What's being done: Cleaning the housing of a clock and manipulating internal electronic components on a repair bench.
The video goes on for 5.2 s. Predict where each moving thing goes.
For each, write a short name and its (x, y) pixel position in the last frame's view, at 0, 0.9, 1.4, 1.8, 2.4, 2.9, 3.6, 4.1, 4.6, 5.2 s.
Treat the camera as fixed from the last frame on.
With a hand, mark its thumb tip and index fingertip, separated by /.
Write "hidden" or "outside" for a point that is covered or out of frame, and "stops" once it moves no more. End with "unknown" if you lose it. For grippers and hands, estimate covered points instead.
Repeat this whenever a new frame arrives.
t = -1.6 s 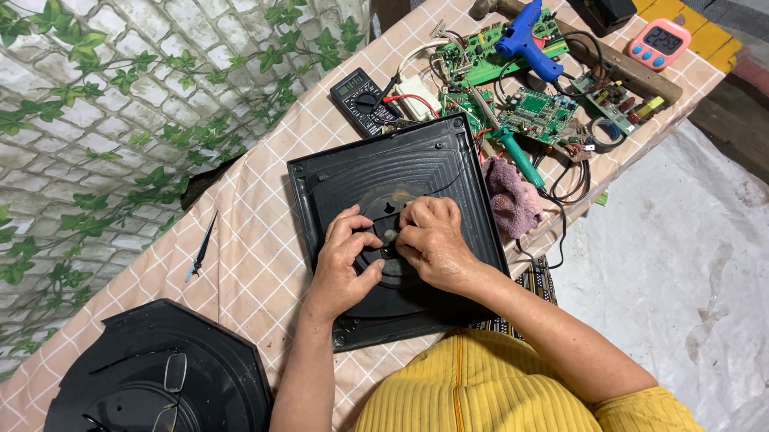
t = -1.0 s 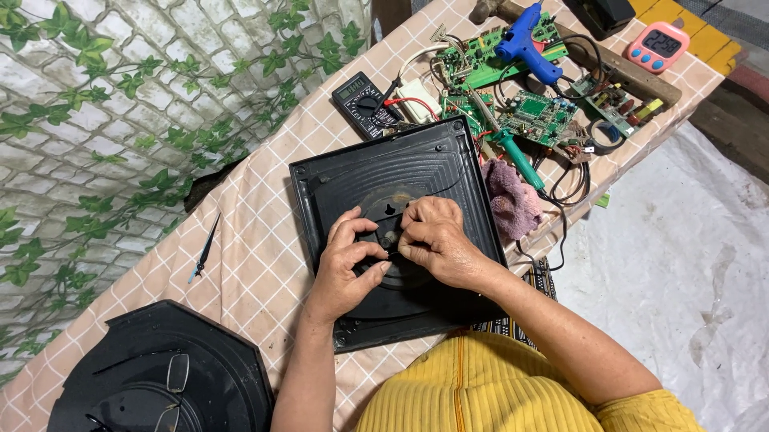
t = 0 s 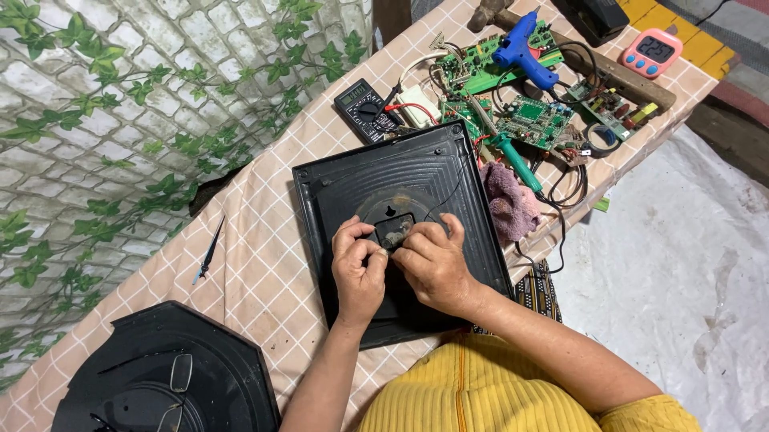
left hand: (380, 251)/(381, 261) (390, 264)/(388, 250) (392, 265)/(390, 267) (391, 261)/(390, 269) (388, 256)/(389, 268) (390, 258)/(390, 277) (391, 259)/(391, 280) (372, 255)/(372, 255) (391, 273)/(378, 266) (391, 265)/(382, 264)
right hand: (395, 256)/(397, 258) (405, 254)/(405, 257) (401, 257)/(408, 258) (401, 249)/(410, 254) (398, 259)/(402, 263) (408, 253)/(406, 258) (406, 257)/(407, 262) (405, 251)/(414, 256) (402, 256)/(409, 256) (398, 254)/(405, 253)

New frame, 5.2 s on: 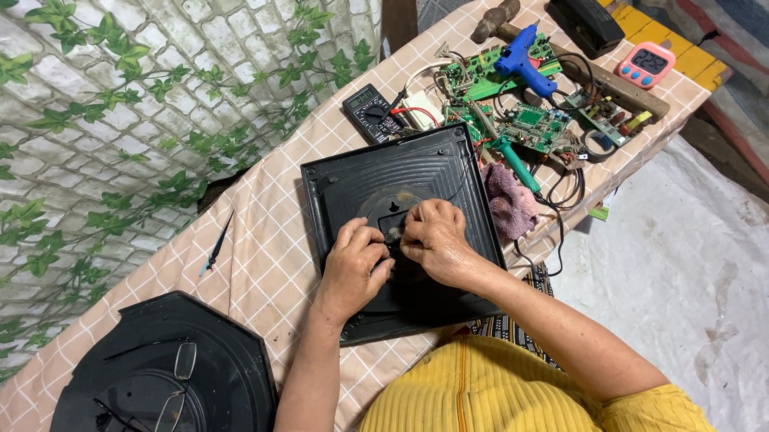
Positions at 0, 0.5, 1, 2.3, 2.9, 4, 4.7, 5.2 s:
left hand: (394, 260)/(385, 259) (387, 255)/(382, 260) (388, 255)/(384, 254) (389, 252)/(385, 255) (388, 252)/(383, 256) (378, 240)/(375, 250) (387, 251)/(378, 260) (385, 249)/(378, 257)

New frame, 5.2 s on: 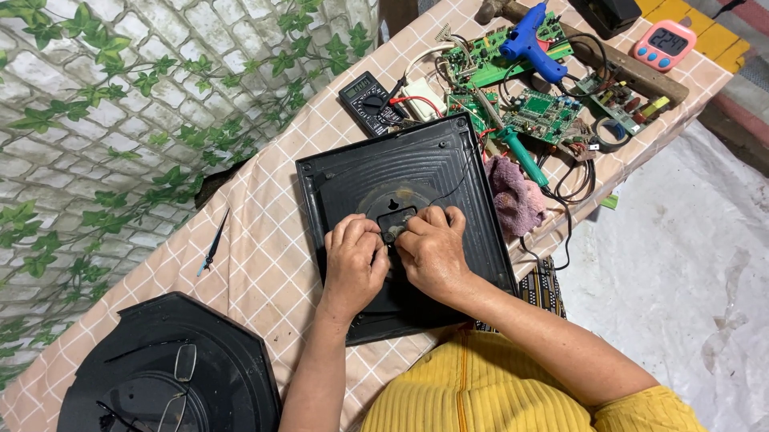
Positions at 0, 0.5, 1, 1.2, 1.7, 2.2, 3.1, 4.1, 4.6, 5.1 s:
left hand: (385, 249)/(378, 257) (383, 240)/(376, 249) (382, 238)/(375, 249) (384, 238)/(375, 249) (389, 239)/(380, 248) (374, 237)/(380, 233) (381, 270)/(386, 241) (384, 264)/(393, 244) (386, 269)/(393, 247) (393, 277)/(392, 248)
right hand: (397, 245)/(402, 249) (390, 242)/(395, 250) (386, 247)/(392, 253) (387, 254)/(390, 255) (390, 267)/(389, 256) (392, 271)/(385, 250) (391, 273)/(387, 252) (390, 268)/(392, 256) (395, 273)/(392, 262) (423, 244)/(419, 227)

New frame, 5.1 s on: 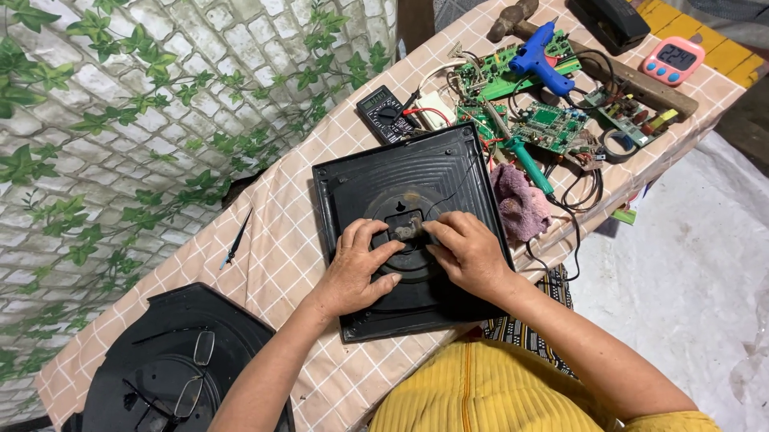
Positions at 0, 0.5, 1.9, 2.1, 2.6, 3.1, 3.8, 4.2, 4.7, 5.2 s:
small clock component with thin black wire: (411, 240) (406, 238) (416, 235) (416, 230) (425, 252) (417, 246) (412, 248) (401, 244) (400, 249) (400, 252)
left hand: (400, 273)/(401, 247) (385, 265)/(391, 239) (414, 230)/(416, 232) (406, 233)/(410, 234) (418, 251)/(423, 255) (397, 236)/(411, 242) (404, 248)/(410, 262) (395, 246)/(398, 259) (388, 254)/(388, 264) (392, 263)/(385, 260)
right hand: (430, 243)/(426, 227) (426, 241)/(425, 228) (421, 248)/(417, 240) (426, 239)/(424, 230) (432, 248)/(426, 253) (425, 245)/(423, 254) (418, 244)/(419, 246) (407, 242)/(407, 243) (411, 246)/(413, 249) (409, 243)/(416, 251)

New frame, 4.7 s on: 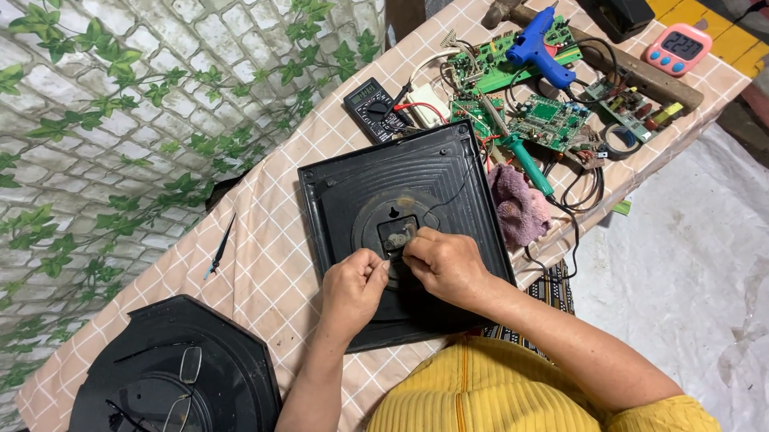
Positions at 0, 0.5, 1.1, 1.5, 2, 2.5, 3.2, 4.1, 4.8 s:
left hand: (383, 264)/(383, 274) (387, 272)/(379, 269) (391, 264)/(393, 261) (387, 259)/(397, 265) (388, 260)/(395, 269) (384, 280)/(383, 252) (392, 277)/(390, 268) (379, 260)/(380, 257) (379, 252)/(379, 249)

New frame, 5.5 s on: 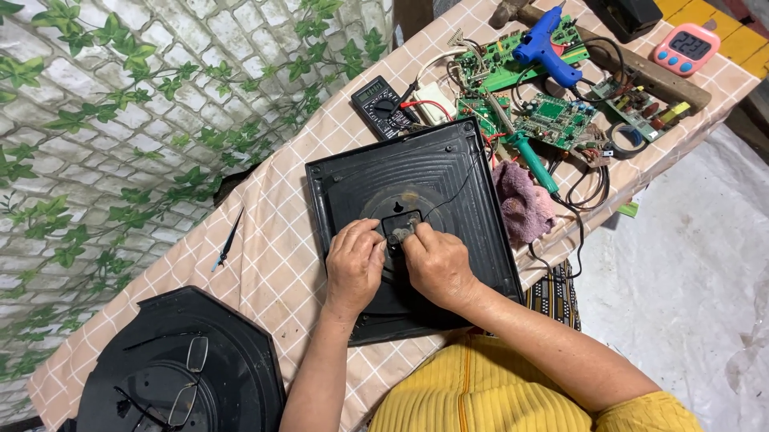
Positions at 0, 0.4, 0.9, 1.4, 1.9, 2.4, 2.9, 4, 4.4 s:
right hand: (409, 241)/(412, 251) (404, 238)/(408, 247) (413, 254)/(416, 249) (411, 241)/(416, 250) (400, 239)/(401, 246) (378, 238)/(389, 237) (387, 237)/(394, 241) (391, 280)/(386, 271) (387, 283)/(386, 274)

